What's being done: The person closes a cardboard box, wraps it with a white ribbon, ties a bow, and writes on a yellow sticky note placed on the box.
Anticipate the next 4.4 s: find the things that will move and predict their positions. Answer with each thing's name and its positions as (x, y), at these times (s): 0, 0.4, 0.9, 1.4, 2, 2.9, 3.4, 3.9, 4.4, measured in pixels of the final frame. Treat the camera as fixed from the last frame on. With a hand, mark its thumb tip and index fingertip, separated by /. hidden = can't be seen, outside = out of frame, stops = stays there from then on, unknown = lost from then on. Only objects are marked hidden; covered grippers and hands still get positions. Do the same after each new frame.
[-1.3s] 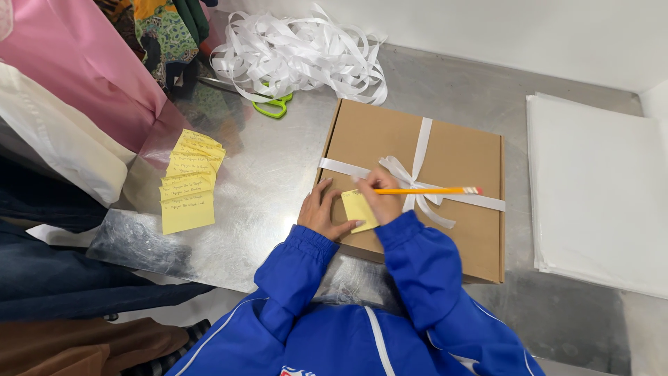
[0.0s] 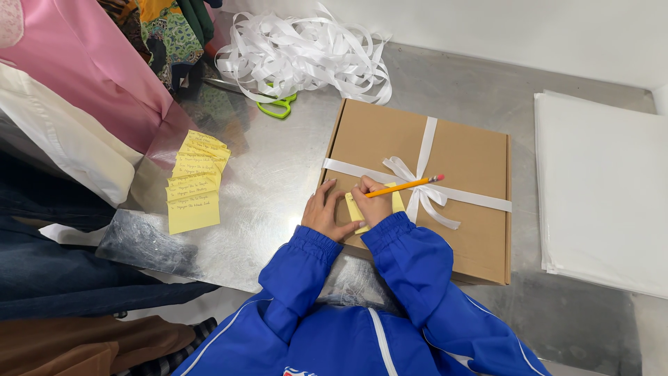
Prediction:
yellow pencil with red eraser: (400, 188) (399, 187) (410, 181) (407, 184) (409, 181) (413, 182) (414, 183) (417, 182) (428, 180)
right hand: (357, 187)/(364, 196) (358, 189)/(365, 197) (363, 186)/(371, 195) (363, 187)/(371, 195) (366, 187)/(374, 196) (369, 187)/(377, 195) (371, 187)/(379, 195) (374, 186)/(381, 195) (379, 185)/(386, 193)

